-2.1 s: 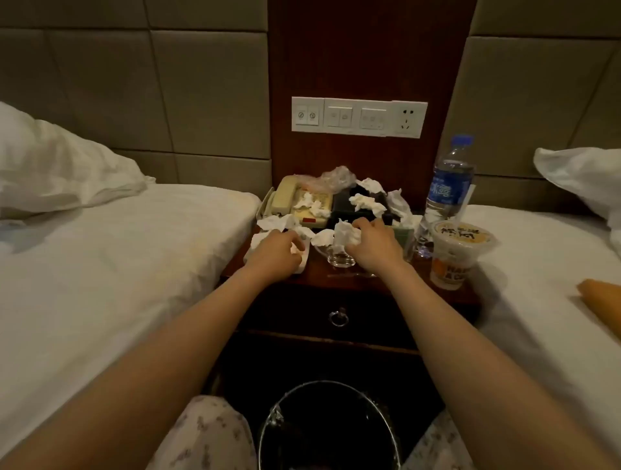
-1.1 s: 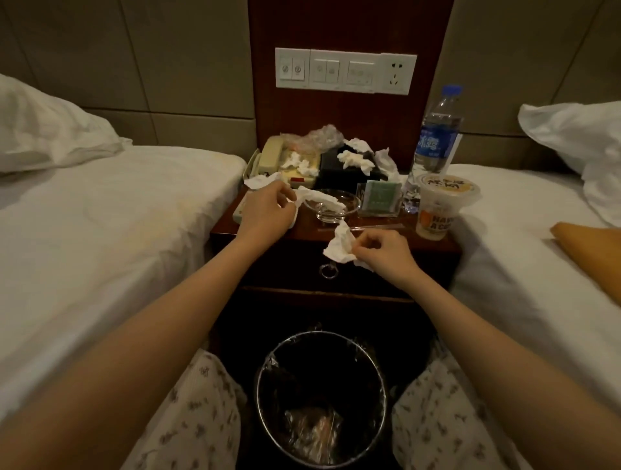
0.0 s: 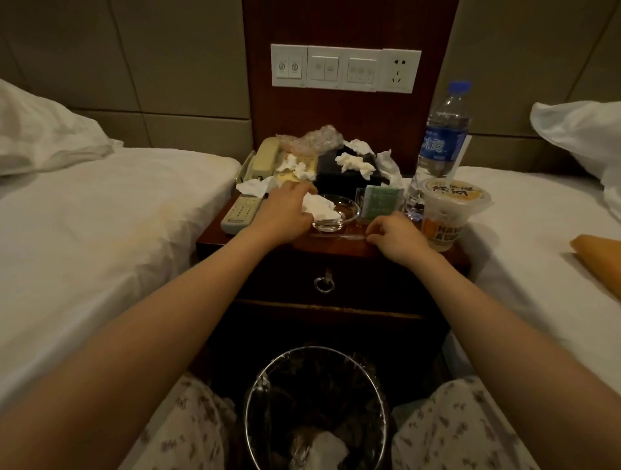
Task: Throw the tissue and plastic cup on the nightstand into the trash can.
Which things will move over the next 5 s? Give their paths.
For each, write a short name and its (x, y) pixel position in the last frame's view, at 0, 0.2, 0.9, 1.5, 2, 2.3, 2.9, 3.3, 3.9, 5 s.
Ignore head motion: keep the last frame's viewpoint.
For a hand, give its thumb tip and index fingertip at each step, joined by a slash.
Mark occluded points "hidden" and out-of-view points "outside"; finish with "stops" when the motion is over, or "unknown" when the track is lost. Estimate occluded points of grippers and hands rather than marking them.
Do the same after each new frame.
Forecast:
twisted white tissue: (320, 207) (328, 206) (306, 331) hidden hidden hidden hidden hidden hidden hidden
clear straw wrapper: (342, 236) (339, 235) (300, 405) hidden hidden hidden hidden hidden hidden hidden
crumpled white tissue: (255, 187) (255, 187) (255, 187) (255, 187) (278, 187) (278, 189) (278, 193) (278, 197) (294, 372) hidden
crumpled white tissue: (355, 165) (355, 165) (355, 165) (355, 165) (338, 160) (336, 158) (331, 155) (332, 213) (343, 393) hidden
torn white tissue: (296, 168) (296, 168) (296, 168) (296, 168) (296, 168) (301, 163) (325, 150) (307, 203) (306, 396) hidden
plastic cup with straw: (449, 213) (449, 213) (449, 213) (449, 213) (449, 213) (449, 213) (449, 213) (449, 213) (449, 213) (435, 220)
left hand: (308, 211)/(314, 190) (309, 209)/(314, 205) (285, 315)/(293, 319) (312, 222)/(323, 227) (273, 187)/(277, 186) (283, 152)/(278, 155) (283, 155)/(274, 148) (274, 186)/(282, 193) (313, 347)/(299, 352) (438, 228)/(410, 185)
right hand: (368, 236)/(365, 235) (364, 237)/(362, 240) (321, 379)/(318, 380) (343, 175)/(333, 174) (346, 156)/(327, 160) (312, 150)/(318, 163) (327, 152)/(330, 156) (323, 215)/(330, 222) (318, 385)/(317, 378) (436, 238)/(473, 201)

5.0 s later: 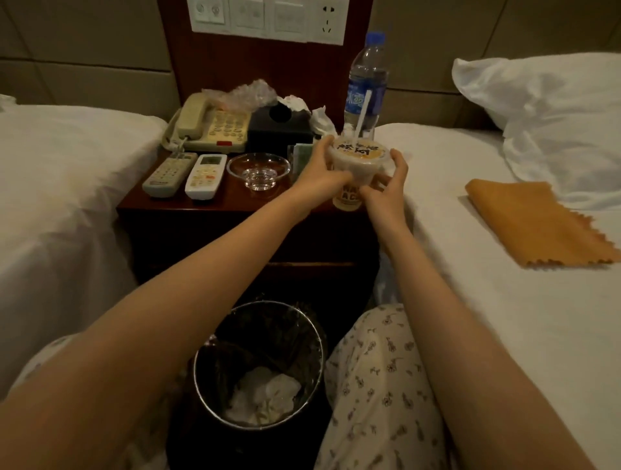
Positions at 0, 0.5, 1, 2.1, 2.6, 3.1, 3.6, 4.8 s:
plastic cup with straw: (354, 172) (269, 270) (264, 351) (252, 368) stops
crumpled clear plastic bag: (245, 96) (245, 96) (245, 96) (245, 96) (251, 94) (249, 97) (225, 73) (243, 289)
crumpled white tissue: (292, 103) (292, 103) (292, 103) (292, 103) (286, 97) (282, 106) (264, 93) (274, 309)
left hand: (355, 178)/(332, 138) (252, 264)/(241, 242) (233, 362)/(239, 350) (217, 139)/(224, 130) (223, 101)/(227, 77) (221, 92)/(224, 97) (198, 63)/(199, 71) (221, 309)/(216, 319)
right hand: (356, 189)/(389, 152) (277, 273)/(291, 245) (276, 351)/(278, 343) (290, 133)/(274, 129) (289, 104)/(287, 92) (292, 108)/(289, 101) (277, 74)/(262, 76) (276, 299)/(272, 299)

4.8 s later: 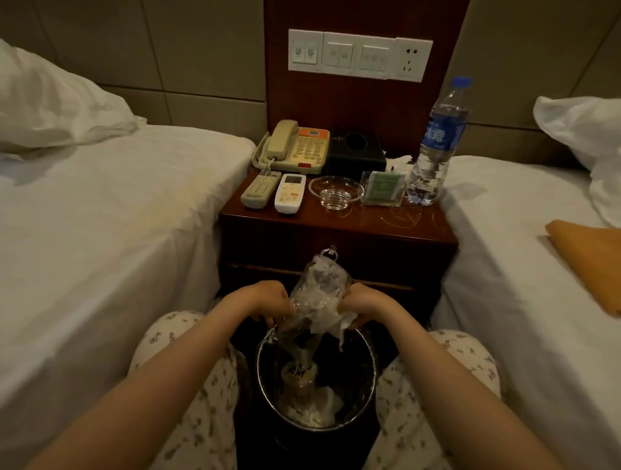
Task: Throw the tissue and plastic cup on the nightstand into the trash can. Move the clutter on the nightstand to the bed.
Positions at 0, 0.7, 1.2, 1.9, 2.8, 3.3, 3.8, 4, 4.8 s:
crumpled clear plastic bag: (315, 296) (306, 331) (321, 388) stops
crumpled white tissue: (336, 320) (335, 396) hidden hidden hidden hidden hidden hidden hidden
crumpled white tissue wad: (399, 165) (399, 165) (399, 165) (399, 165) (408, 176) (409, 155) (410, 134) (414, 123) (346, 175)
water bottle with blue label: (440, 142) (440, 142) (440, 142) (439, 144) (459, 150) (466, 153) (462, 153) (460, 151) (439, 147)
left hand: (292, 311)/(288, 319) (288, 345)/(283, 346) (339, 248)/(341, 254) (402, 155)/(407, 145) (415, 179)/(416, 163) (405, 144)/(406, 141) (411, 137)/(400, 129) (413, 130)/(403, 127) (339, 172)/(341, 168)
right hand: (338, 310)/(334, 310) (351, 262)/(346, 266) (366, 222)/(358, 226) (417, 150)/(446, 139) (442, 148)/(458, 141) (449, 150)/(465, 146) (445, 148)/(462, 145) (443, 148)/(460, 143) (417, 165)/(440, 151)

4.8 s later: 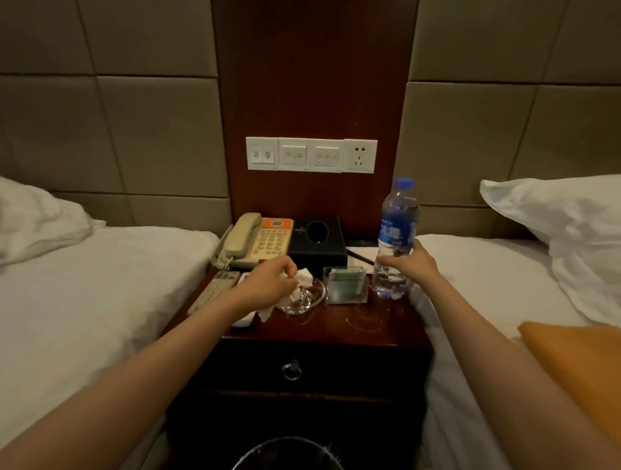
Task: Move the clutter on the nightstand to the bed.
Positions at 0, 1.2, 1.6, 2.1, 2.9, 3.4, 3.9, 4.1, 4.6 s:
grey TV remote: (214, 292) (214, 292) (214, 292) (219, 296) (197, 268) (138, 241) (144, 248) (148, 250) (147, 253)
white air conditioner remote: (244, 310) (244, 310) (244, 310) (244, 294) (219, 266) (195, 220) (156, 223) (145, 228) (151, 235)
left hand: (292, 279)/(291, 279) (264, 414)/(271, 403) (202, 297)/(219, 279) (197, 318)/(232, 288) (186, 289)/(211, 255) (143, 254)/(149, 230) (158, 248)/(148, 228) (155, 247)/(148, 231) (147, 247)/(144, 225)
right hand: (377, 259)/(399, 241) (290, 466)/(285, 442) (239, 316)/(247, 297) (217, 318)/(251, 281) (214, 286)/(237, 261) (200, 229)/(214, 223) (168, 228)/(171, 218) (162, 235)/(158, 228) (175, 220)/(178, 217)

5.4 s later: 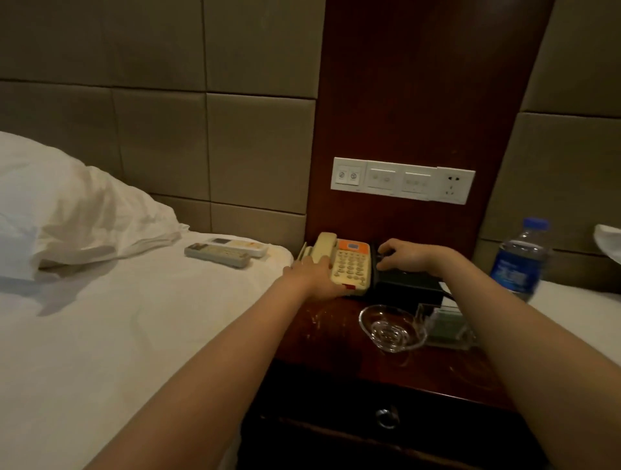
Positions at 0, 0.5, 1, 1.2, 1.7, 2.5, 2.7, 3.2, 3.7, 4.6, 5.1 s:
water bottle with blue label: (517, 268) (517, 268) (517, 268) (517, 268) (517, 268) (517, 268) (517, 268) (517, 268) (517, 268) (511, 284) (517, 279)
glass ashtray: (391, 329) (394, 329) (384, 327) (355, 296) (240, 257) (172, 262) (170, 264) stops
clear holder with green cards: (446, 327) (445, 326) (444, 319) (427, 294) (304, 264) (213, 267) (213, 268) (219, 264) stops
left hand: (348, 288)/(328, 260) (419, 347)/(385, 297) (416, 341)/(381, 287) (390, 307)/(352, 265) (264, 271)/(236, 236) (198, 266)/(171, 232) (196, 268)/(170, 235) (215, 243)/(204, 209) (337, 258)/(330, 227) (484, 330)/(472, 292) (492, 333)/(464, 282)
right hand: (374, 266)/(375, 250) (436, 330)/(428, 289) (452, 329)/(427, 300) (439, 303)/(412, 278) (324, 266)/(294, 246) (228, 258)/(198, 251) (227, 259)/(198, 249) (265, 265)/(243, 226) (386, 276)/(382, 239) (496, 282)/(538, 276) (501, 275)/(535, 273)

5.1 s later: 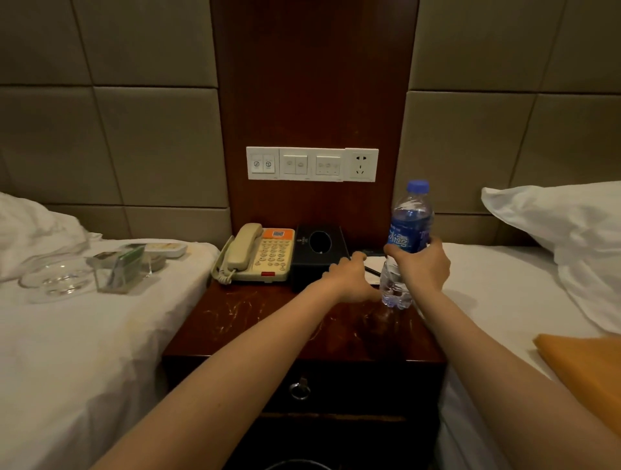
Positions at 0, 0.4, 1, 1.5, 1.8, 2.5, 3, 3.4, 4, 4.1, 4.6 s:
water bottle with blue label: (407, 244) (350, 216) (186, 249) (13, 278) outside outside outside outside outside outside hidden
left hand: (380, 295)/(361, 253) (338, 251)/(303, 207) (168, 276)/(148, 252) outside outside outside (81, 275)/(71, 248) (190, 274)/(185, 265) (217, 266)/(209, 269) (217, 263)/(211, 270) (221, 273)/(215, 273)
right hand: (387, 242)/(417, 236) (327, 204)/(341, 217) (150, 228)/(159, 243) outside outside outside (126, 260)/(121, 262) (257, 260)/(257, 262) (259, 272)/(266, 270) (258, 274)/(265, 272) (258, 260)/(278, 257)

